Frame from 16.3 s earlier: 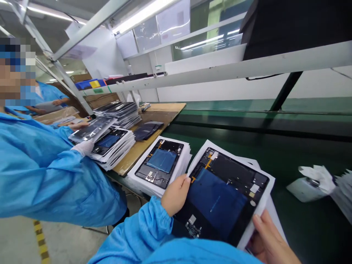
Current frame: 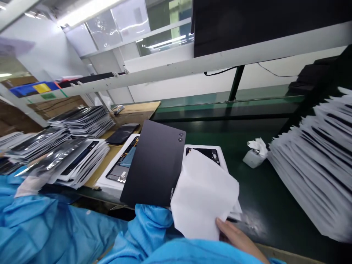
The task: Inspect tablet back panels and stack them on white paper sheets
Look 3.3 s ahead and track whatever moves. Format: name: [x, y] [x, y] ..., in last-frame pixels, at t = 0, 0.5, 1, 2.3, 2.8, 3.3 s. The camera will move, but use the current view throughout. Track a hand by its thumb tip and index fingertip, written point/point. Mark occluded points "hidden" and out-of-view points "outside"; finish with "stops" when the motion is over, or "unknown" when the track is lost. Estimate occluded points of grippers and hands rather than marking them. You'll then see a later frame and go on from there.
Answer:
black tablet back panel: hidden hidden [196, 199] [206, 175] [204, 174] [206, 172]
white paper sheet: [203, 195] [214, 200] [226, 204] [226, 176] [225, 177] [227, 173]

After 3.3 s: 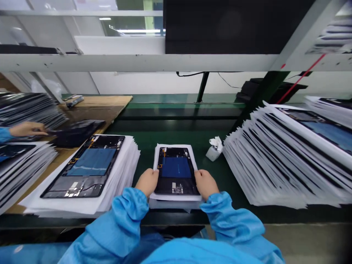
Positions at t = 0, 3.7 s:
left hand: [157, 170]/[156, 178] [155, 179]/[154, 185]
right hand: [194, 170]/[195, 176] [192, 178]/[194, 183]

